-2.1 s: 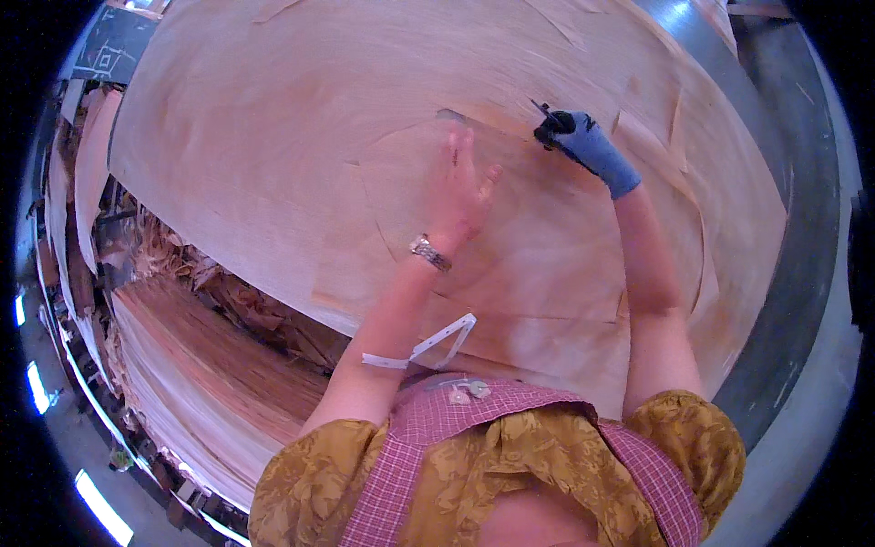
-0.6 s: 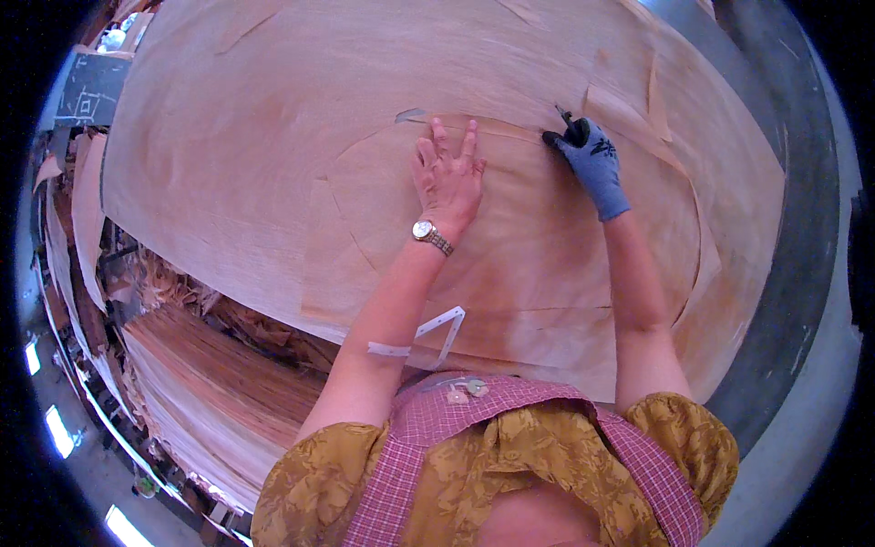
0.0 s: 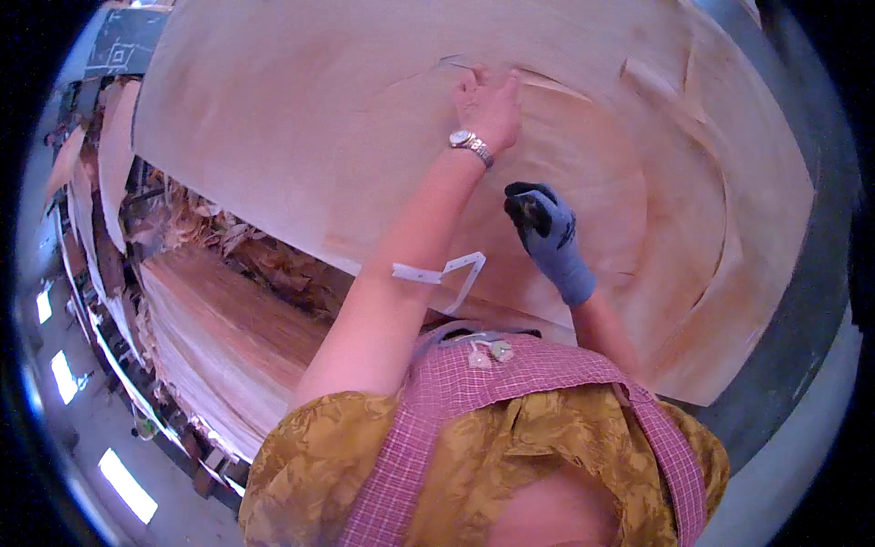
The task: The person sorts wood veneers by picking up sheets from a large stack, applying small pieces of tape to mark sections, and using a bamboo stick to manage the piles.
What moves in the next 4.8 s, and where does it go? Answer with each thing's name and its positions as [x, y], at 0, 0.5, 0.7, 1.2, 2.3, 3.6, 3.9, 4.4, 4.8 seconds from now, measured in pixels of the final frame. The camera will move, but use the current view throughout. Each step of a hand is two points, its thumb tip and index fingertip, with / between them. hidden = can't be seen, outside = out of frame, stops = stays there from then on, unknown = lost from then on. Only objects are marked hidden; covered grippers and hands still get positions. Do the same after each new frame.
utility knife: [528, 208] [474, 246] [501, 264] [627, 258] [595, 120] [649, 238] [687, 243] [786, 338] [603, 250]
long white tape strip: [458, 264] [435, 265] [455, 283] [569, 265] [556, 167] [583, 280] [592, 286] [768, 331] [666, 303]
left hand: [514, 105]/[512, 74] [513, 105]/[509, 73] [520, 105]/[514, 66] [530, 107]/[513, 61] [541, 112]/[569, 94] [609, 250]/[633, 230] [610, 255]/[632, 232] [524, 316]/[547, 277] [509, 325]/[527, 293]
right hand: [515, 210]/[511, 200] [465, 286]/[453, 275] [498, 307]/[490, 299] [602, 288]/[593, 279] [580, 128]/[571, 132] [633, 246]/[628, 243] [675, 252]/[674, 242] [778, 346]/[790, 335] [589, 264]/[594, 254]

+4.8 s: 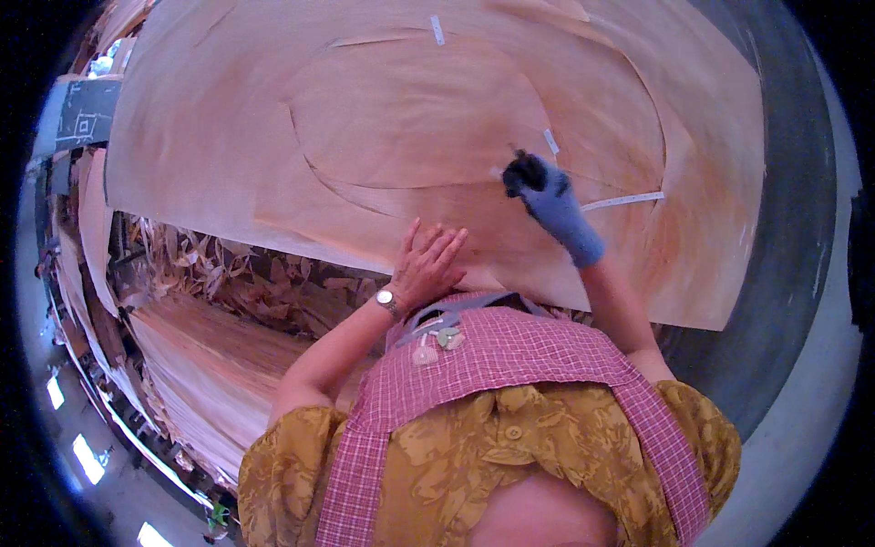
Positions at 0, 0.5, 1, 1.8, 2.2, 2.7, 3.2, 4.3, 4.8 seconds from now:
utility knife: [522, 160] [517, 197] [540, 171] [317, 127] [348, 131] [312, 83] [274, 96] [382, 251] [373, 18]
long white tape strip: [618, 201] [610, 204] [612, 197] [316, 147] [470, 128] [370, 123] hidden [266, 187] [266, 187]
narrow veneer offcut: [383, 232] [383, 232] [383, 232] [383, 232] [383, 232] [383, 232] hidden [323, 247] [288, 28]
left hand: [457, 269]/[460, 226] [486, 224]/[497, 189] [491, 218]/[500, 187] [308, 196]/[270, 187] [347, 168]/[317, 142] [312, 139]/[292, 116] [315, 127]/[305, 109] [287, 236]/[302, 244] [235, 71]/[247, 73]
right hand: [512, 176]/[516, 168] [506, 207]/[516, 206] [550, 185]/[557, 181] [319, 142]/[324, 131] [348, 145]/[359, 136] [314, 103]/[315, 103] [296, 101]/[295, 94] [396, 253]/[389, 230] [395, 16]/[387, 7]

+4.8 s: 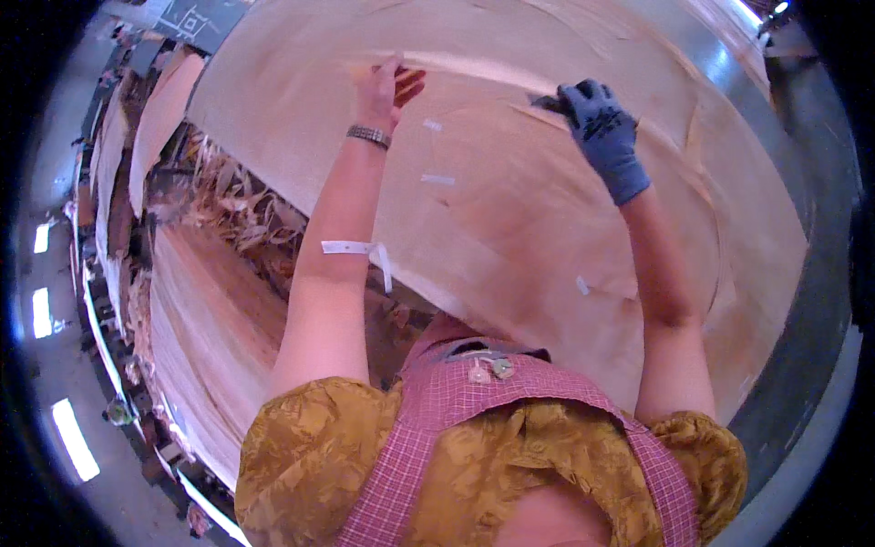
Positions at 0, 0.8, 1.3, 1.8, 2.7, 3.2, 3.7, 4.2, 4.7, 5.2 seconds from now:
utility knife: [547, 103] [475, 106] [607, 143] [477, 107] [563, 152] [533, 117] [534, 112] [565, 160] [489, 208] [452, 246]
long white tape strip: [369, 250] [369, 250] [369, 250] [369, 250] [369, 250] [369, 250] [369, 250] [369, 250] [369, 250] [414, 262]
narrow veneer offcut: [485, 75] [532, 113] [517, 109] [517, 109] [512, 112] [481, 148] [262, 184] hidden hidden hidden
left hand: [397, 70]/[405, 78] [457, 106]/[452, 94] [479, 117]/[448, 93] [478, 118]/[439, 80] [468, 111]/[466, 73] [419, 145]/[424, 131] [442, 156]/[451, 133] [489, 134]/[500, 126] [498, 144]/[499, 146] [503, 146]/[500, 145]
right hand: [565, 112]/[564, 100] [493, 121]/[494, 116] [617, 145]/[615, 143] [500, 107]/[496, 102] [580, 156]/[583, 150] [535, 128]/[542, 126] [535, 123]/[540, 114] [556, 171]/[568, 163] [478, 221]/[476, 202] [445, 258]/[441, 247]

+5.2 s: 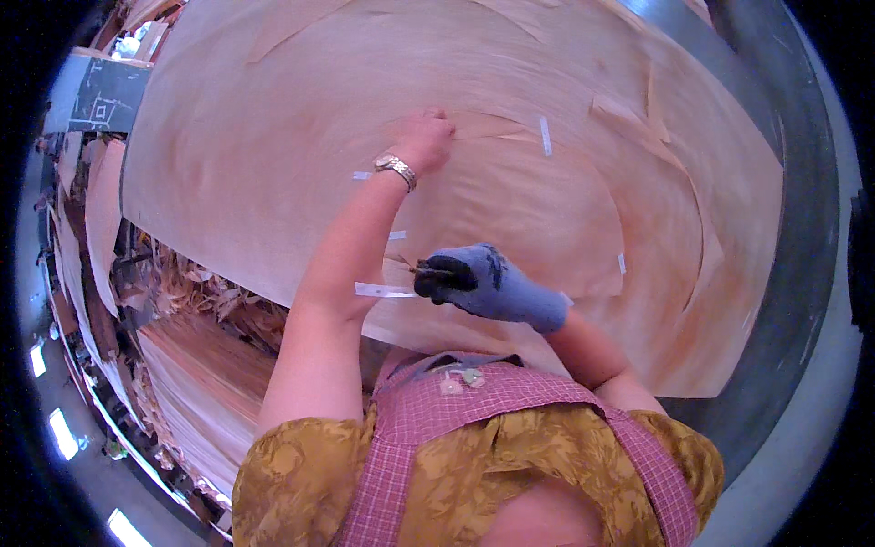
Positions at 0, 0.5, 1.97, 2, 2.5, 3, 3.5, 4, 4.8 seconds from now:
utility knife: [432, 272] [523, 85] [549, 91] [542, 86] [426, 111] [478, 128] [555, 154] [617, 173] [631, 280]
long white tape strip: [396, 291] [472, 87] [511, 162] [506, 159] [445, 182] [448, 141] [537, 154] hidden hidden
left hand: [448, 136]/[444, 136] [450, 127]/[453, 115] [490, 144]/[498, 113] [479, 135]/[482, 105] [414, 154]/[407, 120] [427, 154]/[426, 122] [447, 162]/[456, 128] [587, 208]/[601, 178] [448, 191]/[444, 153]
right hand: [429, 288]/[420, 277] [498, 104]/[493, 106] [535, 108]/[530, 105] [525, 106]/[520, 104] [424, 128]/[446, 124] [460, 146]/[460, 152] [548, 166]/[551, 167] [604, 184]/[604, 191] [627, 285]/[637, 278]

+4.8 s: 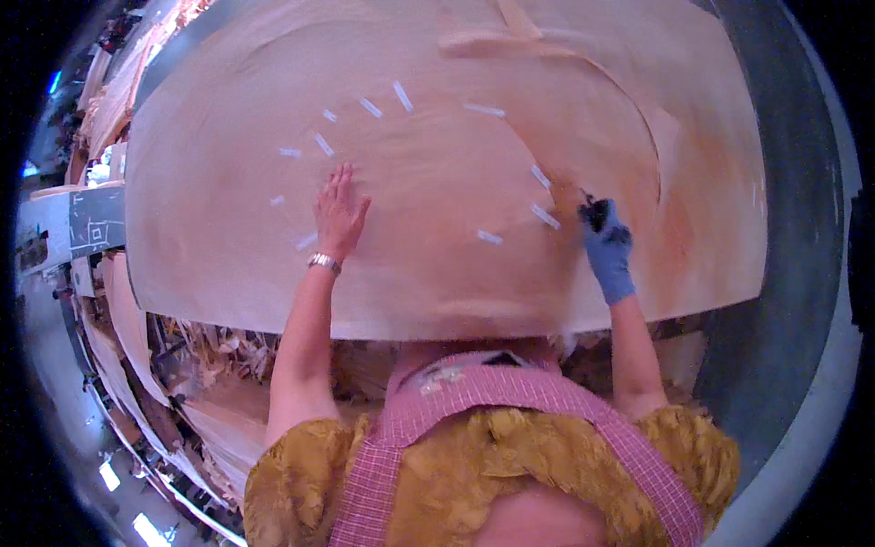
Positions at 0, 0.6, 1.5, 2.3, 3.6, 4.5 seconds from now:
utility knife: [589, 205] [640, 191] [643, 282] [523, 80] [277, 140] [282, 143]
large veneer sheet: [424, 137] [384, 132] [395, 228] [400, 266] stops
wide veneer patch piece: [281, 27] [281, 27] [358, 112] [369, 129] [382, 185] [382, 185]
left hand: [362, 192]/[342, 161] [261, 208]/[242, 198] [289, 217]/[267, 193] [277, 162]/[255, 145] [271, 159]/[262, 145] [275, 157]/[270, 138]
right hand: [586, 212]/[596, 201] [636, 205]/[641, 186] [634, 285]/[643, 270] [525, 91]/[532, 71] [285, 150]/[290, 139] [291, 153]/[296, 143]

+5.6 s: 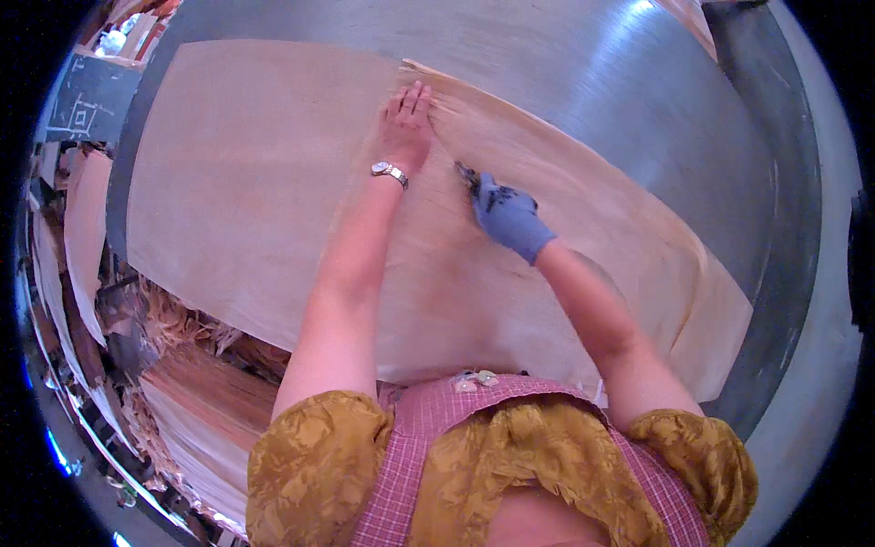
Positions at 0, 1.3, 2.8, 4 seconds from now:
utility knife: [468, 175] [605, 248] [664, 469] [597, 182]
wide veneer patch piece: [513, 191] [513, 191] [513, 191] [429, 198]
curled veneer scrap: [694, 294] [694, 294] [666, 443] hidden
left hand: [424, 114]/[429, 86] [583, 206]/[587, 169] [634, 216]/[635, 177] [358, 277]/[366, 272]
right hand: [478, 194]/[488, 187] [622, 256]/[618, 251] [657, 472]/[663, 473] [602, 196]/[604, 196]

